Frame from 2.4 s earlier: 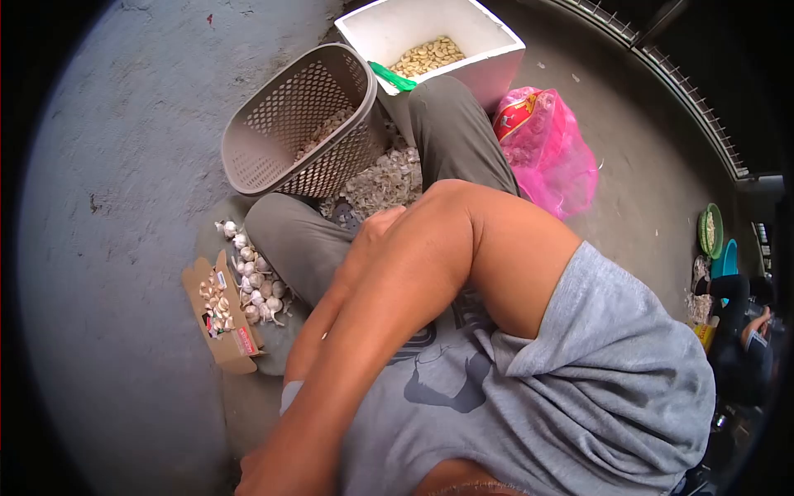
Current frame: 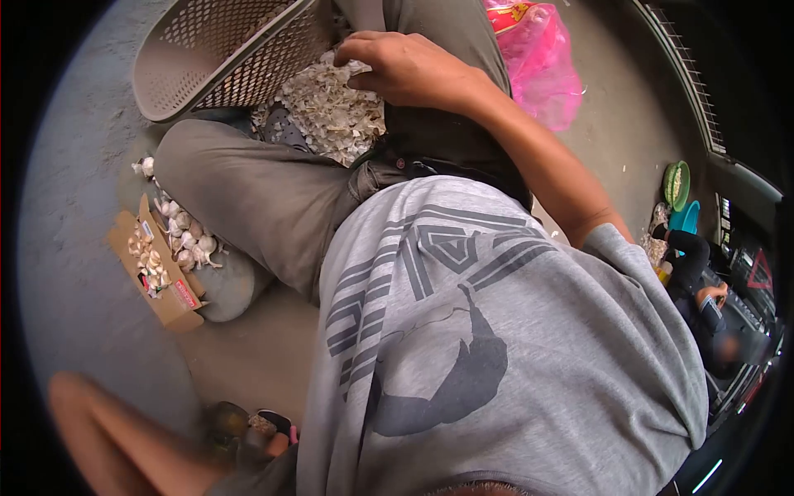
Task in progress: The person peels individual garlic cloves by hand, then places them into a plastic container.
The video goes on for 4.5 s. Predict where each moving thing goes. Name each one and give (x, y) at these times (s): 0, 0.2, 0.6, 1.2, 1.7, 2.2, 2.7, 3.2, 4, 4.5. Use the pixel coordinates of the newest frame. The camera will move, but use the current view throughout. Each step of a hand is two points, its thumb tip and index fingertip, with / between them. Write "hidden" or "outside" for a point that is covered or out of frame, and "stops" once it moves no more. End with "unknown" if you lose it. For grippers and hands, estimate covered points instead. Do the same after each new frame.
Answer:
pink mesh garlic sack: (536, 60) (536, 60) (536, 60) (536, 60) (530, 51) (545, 35) (550, 43) (533, 42) (523, 38) (525, 22)

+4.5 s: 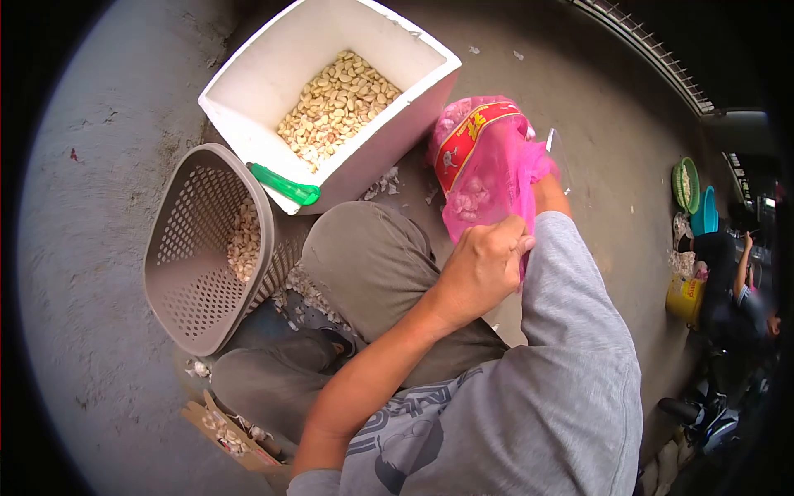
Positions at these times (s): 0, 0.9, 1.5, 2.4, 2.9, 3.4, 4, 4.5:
pink mesh garlic sack: (484, 164) (484, 176) (480, 181) (481, 174) (483, 176) (489, 179) (487, 185) (484, 185)
left hand: (530, 241)/(514, 247) (535, 257)/(523, 259) (515, 267)/(499, 269) (519, 254)/(513, 255) (519, 265)/(513, 266) (520, 269)/(519, 267) (507, 274)/(514, 270) (509, 272)/(511, 269)
right hand: (514, 140)/(520, 133) (526, 181)/(531, 175) (520, 194)/(524, 189) (515, 170)/(518, 168) (522, 175)/(524, 174) (541, 194)/(541, 193) (535, 213)/(534, 212) (524, 200)/(523, 200)

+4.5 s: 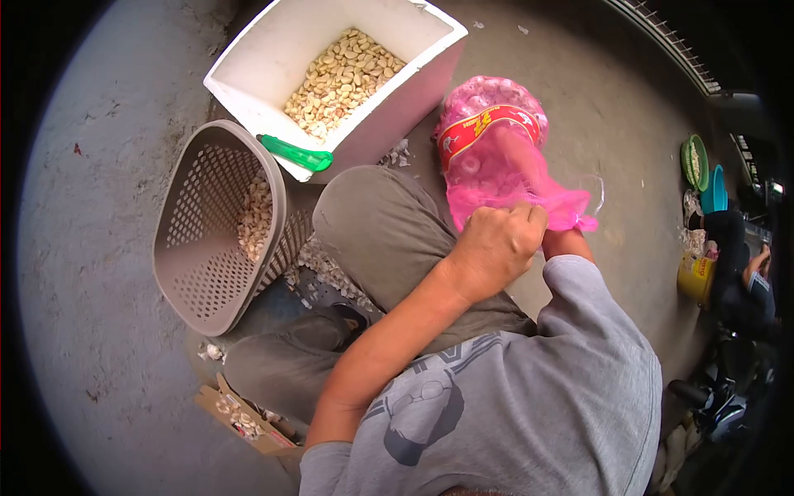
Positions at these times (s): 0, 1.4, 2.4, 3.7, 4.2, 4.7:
pink mesh garlic sack: (496, 149) (484, 162) stops
white garlic bulb with stalk: hidden (272, 314) (231, 318) (214, 320) (217, 331) (215, 333)
left hand: (527, 229)/(529, 225) (233, 351)/(229, 288) (206, 317)/(217, 299) (192, 325)/(212, 301) (195, 318)/(214, 305) (191, 324)/(208, 313)
right hand: (536, 167)/(535, 168) (244, 288)/(242, 293) (218, 297)/(229, 295) (222, 321)/(239, 313) (223, 344)/(238, 334) (227, 339)/(245, 332)

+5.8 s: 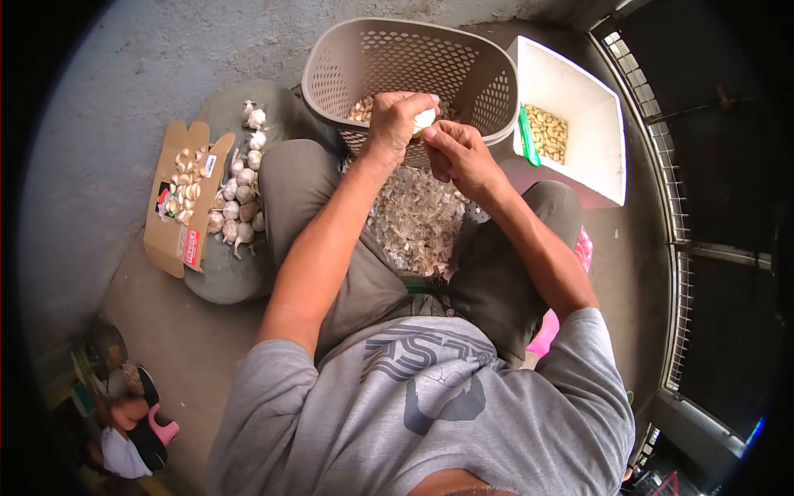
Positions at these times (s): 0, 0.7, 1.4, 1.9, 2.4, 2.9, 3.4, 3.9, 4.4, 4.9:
white garlic bulb with stalk: (423, 118) (420, 109) (425, 107) (403, 93) (410, 97) (424, 105) (392, 96) (434, 117) (435, 118) (429, 108)
green utility knife: (527, 138) (529, 134) (469, 159) (474, 188) (528, 139) (448, 138) (471, 181) (534, 137) (518, 135) (521, 125)
left hand: (428, 94)/(431, 106) (424, 70)/(437, 104) (439, 77)/(430, 117) (403, 69)/(418, 90) (418, 66)/(429, 87) (436, 86)/(444, 95) (394, 69)/(410, 74) (448, 91)/(451, 108) (450, 92)/(452, 110) (441, 83)/(446, 100)
right hand: (427, 127)/(432, 148) (524, 128)/(530, 127) (471, 165)/(469, 154) (479, 193)/(479, 189) (525, 122)/(518, 118) (461, 143)/(453, 128) (481, 180)/(479, 177) (522, 122)/(534, 120) (522, 117)/(522, 126) (507, 106)/(507, 108)

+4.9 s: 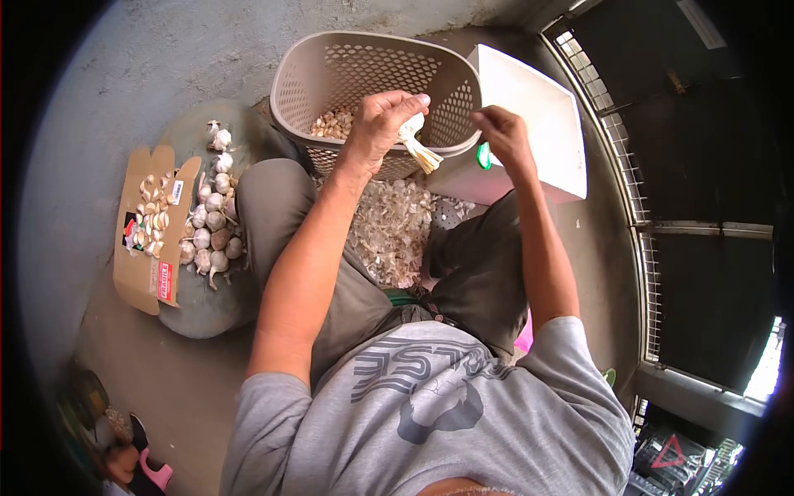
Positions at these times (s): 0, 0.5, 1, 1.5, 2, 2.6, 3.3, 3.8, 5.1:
white garlic bulb with stalk: (409, 123) (414, 125) (405, 120) (414, 127) (411, 125) (404, 130) (418, 130) (412, 132) (398, 136)
left hand: (423, 99)/(425, 114) (430, 101)/(428, 111) (418, 93)/(413, 109) (426, 105)/(420, 118) (413, 91)/(419, 115) (406, 98)/(407, 116) (425, 111)/(423, 109) (422, 119)/(422, 112) (397, 110)/(405, 116)
right hand: (477, 116)/(475, 118) (415, 130)/(417, 140) (437, 119)/(436, 130) (426, 138)/(420, 159) (449, 128)/(448, 140) (416, 164)/(410, 158) (418, 146)/(420, 162) (441, 131)/(439, 138) (417, 134)/(428, 135)

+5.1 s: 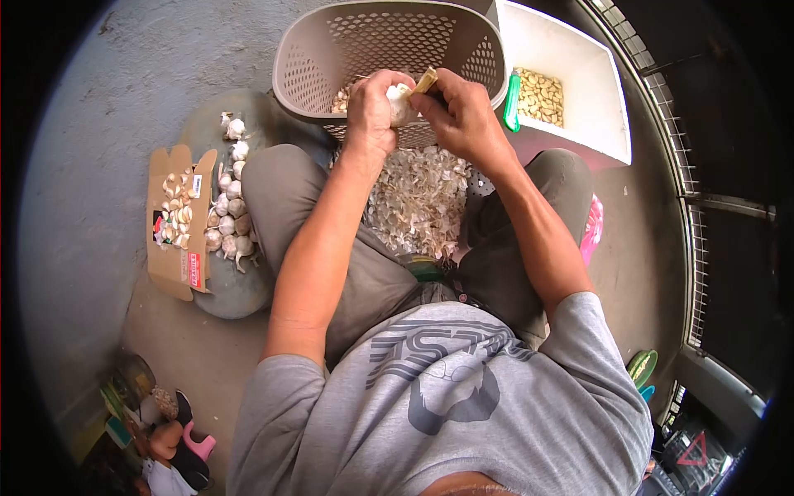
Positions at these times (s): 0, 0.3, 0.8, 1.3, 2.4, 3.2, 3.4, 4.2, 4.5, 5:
white garlic bulb with stalk: (399, 104) (383, 103) (406, 102) (367, 94) (407, 114) (427, 104) (429, 92) (450, 108) (458, 101) (468, 120)
left hand: (395, 76)/(407, 81) (376, 75)/(390, 76) (401, 65)/(411, 77) (355, 64)/(368, 73) (399, 68)/(417, 89) (403, 70)/(417, 82) (373, 64)/(387, 75) (473, 126)/(462, 106) (470, 119)/(463, 92) (487, 172)/(454, 147)
right hand: (417, 100)/(430, 99) (406, 144)/(419, 136) (423, 107)/(435, 104) (407, 172)/(409, 165) (430, 130)/(438, 121) (445, 86)/(448, 94) (461, 77)/(458, 84) (464, 78)/(472, 84) (469, 69)/(461, 70) (467, 78)/(465, 90)

